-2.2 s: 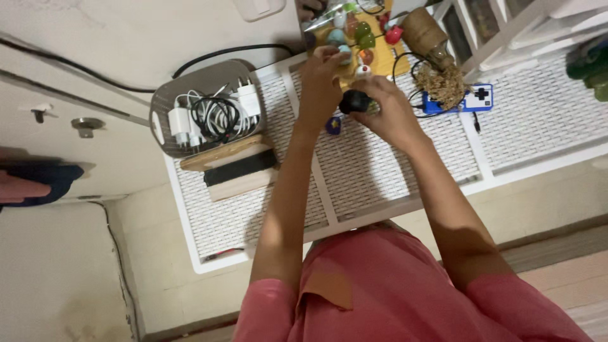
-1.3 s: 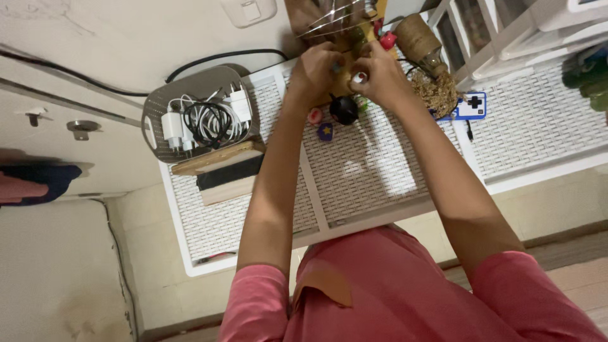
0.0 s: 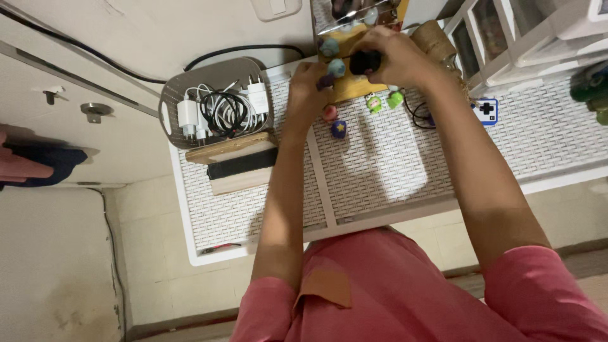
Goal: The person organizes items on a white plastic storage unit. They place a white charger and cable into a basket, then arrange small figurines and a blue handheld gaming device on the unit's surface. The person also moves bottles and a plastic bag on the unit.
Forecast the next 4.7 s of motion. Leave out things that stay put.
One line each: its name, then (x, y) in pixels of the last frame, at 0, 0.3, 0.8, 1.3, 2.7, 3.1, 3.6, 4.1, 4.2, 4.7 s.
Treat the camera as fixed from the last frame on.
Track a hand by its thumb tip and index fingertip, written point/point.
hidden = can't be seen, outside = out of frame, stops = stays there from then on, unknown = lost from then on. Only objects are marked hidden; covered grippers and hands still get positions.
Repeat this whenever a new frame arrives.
green frog figurine: (374, 104) (374, 104) (374, 104) (374, 104) (356, 79) stops
green frog figurine: (395, 99) (395, 99) (395, 99) (395, 99) (373, 77) (367, 76) stops
white figurine: hidden hidden hidden hidden hidden hidden (389, 79) (378, 70) stops
left hand: (327, 90)/(326, 66) (332, 84)/(331, 57) (331, 78)/(335, 53) (334, 75)/(330, 51) (357, 85)/(351, 73) (357, 89)/(347, 74) (329, 86)/(320, 71) (322, 91)/(320, 73) (322, 91)/(320, 73) (332, 123)/(329, 105)
right hand: (370, 80)/(356, 51) (367, 88)/(353, 58) (364, 78)/(348, 51) (361, 72)/(347, 33) (374, 86)/(369, 71) (371, 83)/(372, 64) (404, 84)/(392, 68) (382, 81)/(382, 66) (380, 84)/(380, 66) (399, 70)/(398, 54)

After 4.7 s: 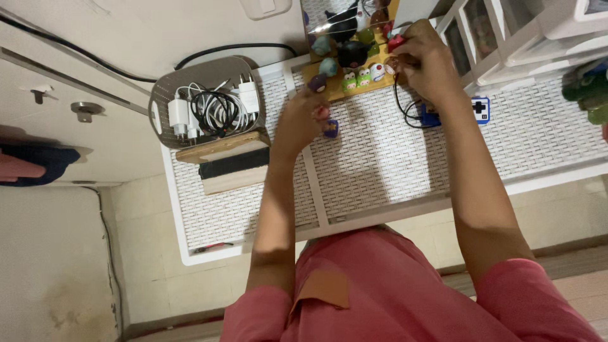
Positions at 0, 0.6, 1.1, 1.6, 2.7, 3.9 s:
dark blue figurine with yellow star: (330, 128) (337, 125) (357, 94) (343, 87) (297, 73) (309, 69)
red figurine: (395, 43) (395, 43) (399, 40) (394, 57) (395, 66) (395, 66)
orange figurine: (392, 66) (392, 84) (392, 98) stops
left hand: (330, 121)/(327, 103) (341, 135)/(339, 118) (363, 108)/(365, 80) (349, 97)/(347, 73) (292, 81)/(298, 58) (311, 77)/(310, 53)
right hand: (398, 68)/(396, 51) (405, 90)/(399, 75) (410, 56)/(398, 42) (398, 63)/(398, 48) (323, 99)/(315, 79) (358, 104)/(337, 93)

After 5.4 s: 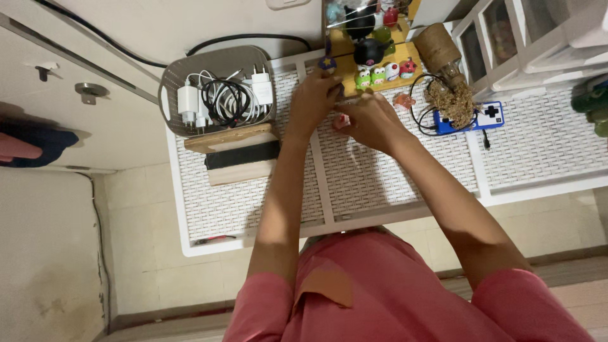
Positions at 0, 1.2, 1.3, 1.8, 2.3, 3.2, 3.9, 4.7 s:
pink figurine: (341, 121) hidden hidden (340, 61) stops
orange figurine: (404, 100) (404, 100) (404, 100) (404, 100) (404, 100) (404, 100) (401, 98) (412, 49)
left hand: (339, 91)/(339, 77) (328, 74)/(314, 57) (328, 75)/(315, 58) (330, 74)/(318, 57) (336, 68)/(325, 45) (359, 57)/(348, 24) (338, 87)/(334, 67) (338, 91)/(339, 72)
right hand: (343, 126)/(338, 119) (334, 58)/(339, 57) (334, 59)/(340, 60) (351, 44)/(346, 38) (396, 48)/(392, 35) (398, 52)/(400, 34) (402, 97)/(408, 82) (416, 49)/(413, 38)

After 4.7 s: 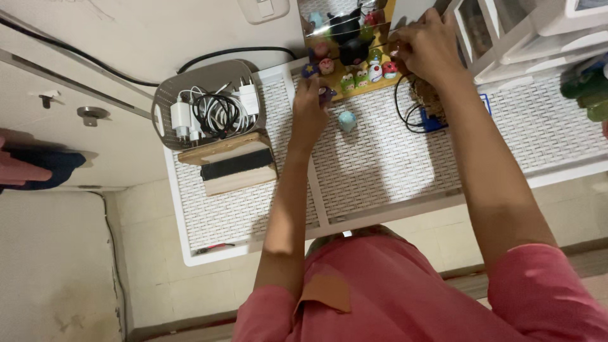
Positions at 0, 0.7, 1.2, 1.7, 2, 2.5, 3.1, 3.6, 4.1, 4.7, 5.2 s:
light blue figurine: (347, 121) (347, 121) (347, 121) (344, 121) (332, 93) (324, 92) (331, 87) stops
purple figurine: (325, 94) (325, 90) (318, 94) (309, 95) (303, 99) (303, 96) (310, 93) (309, 90) (313, 89) hidden hidden
left hand: (327, 99)/(325, 81) (327, 95)/(320, 67) (327, 94)/(320, 78) (317, 98)/(312, 86) (307, 100)/(297, 89) (308, 97)/(296, 96) (317, 95)/(305, 88) (318, 96)/(303, 83) (334, 97)/(313, 77) (350, 87)/(340, 74) (336, 95)/(325, 73)
right hand: (401, 52)/(396, 42) (401, 43)/(392, 34) (344, 115)/(350, 102) (337, 130)/(344, 111) (334, 99)/(332, 84) (326, 104)/(322, 86) (384, 67)/(379, 59) (397, 69)/(390, 55) (377, 79)/(374, 64) (364, 86)/(360, 69) (370, 70)/(371, 56)

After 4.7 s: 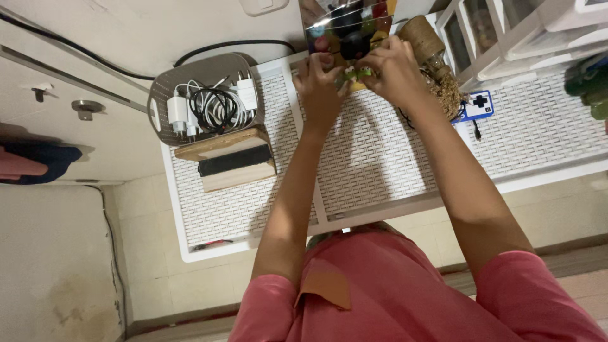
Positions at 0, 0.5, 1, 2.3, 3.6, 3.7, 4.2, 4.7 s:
twine-wrapped bottle with dried flowers: (432, 62) (432, 62) (432, 62) (433, 57) (455, 47) (460, 54) (473, 70) (484, 39)
blue game controller with cable: (465, 107) (465, 107) (465, 107) (460, 110) (455, 103) (455, 103) (459, 131) (414, 137)
left hand: (351, 84)/(341, 70) (336, 92)/(325, 70) (335, 90)/(321, 73) (426, 127)/(433, 117) (437, 111)/(417, 82) (447, 110)/(420, 65) (423, 96)/(426, 90) (379, 133)/(383, 133)
right hand: (365, 83)/(361, 66) (371, 66)/(372, 53) (360, 81)/(362, 67) (448, 73)/(417, 78) (475, 64)/(459, 22) (475, 75)/(464, 37) (513, 81)/(510, 70) (481, 33)/(502, 11)

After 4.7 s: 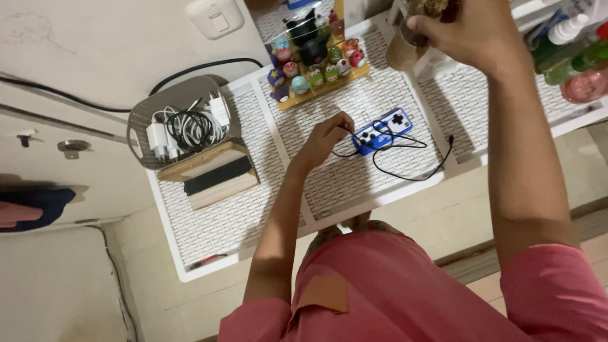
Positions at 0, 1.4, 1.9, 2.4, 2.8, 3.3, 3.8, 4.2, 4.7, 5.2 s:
twine-wrapped bottle with dried flowers: (416, 32) (388, 36) (385, 37) (383, 39) (387, 34) (387, 34) (387, 34) (387, 34) (391, 28) (394, 24)
left hand: (345, 132)/(349, 132) (293, 112)/(259, 75) (289, 113)/(258, 78) (289, 111)/(256, 79) (303, 101)/(260, 76) (348, 98)/(339, 81) (360, 88)/(355, 75) (368, 65)/(365, 50) (392, 30)/(383, 7) (400, 30)/(391, 6)
right hand: (415, 27)/(431, 4) (376, 38)/(396, 23) (373, 45)/(392, 24) (382, 64)/(396, 47) (371, 84)/(375, 76) (395, 48)/(393, 48) (409, 19)/(408, 20) (415, 8)/(415, 8) (413, 6)/(414, 2) (409, 14)/(410, 11)

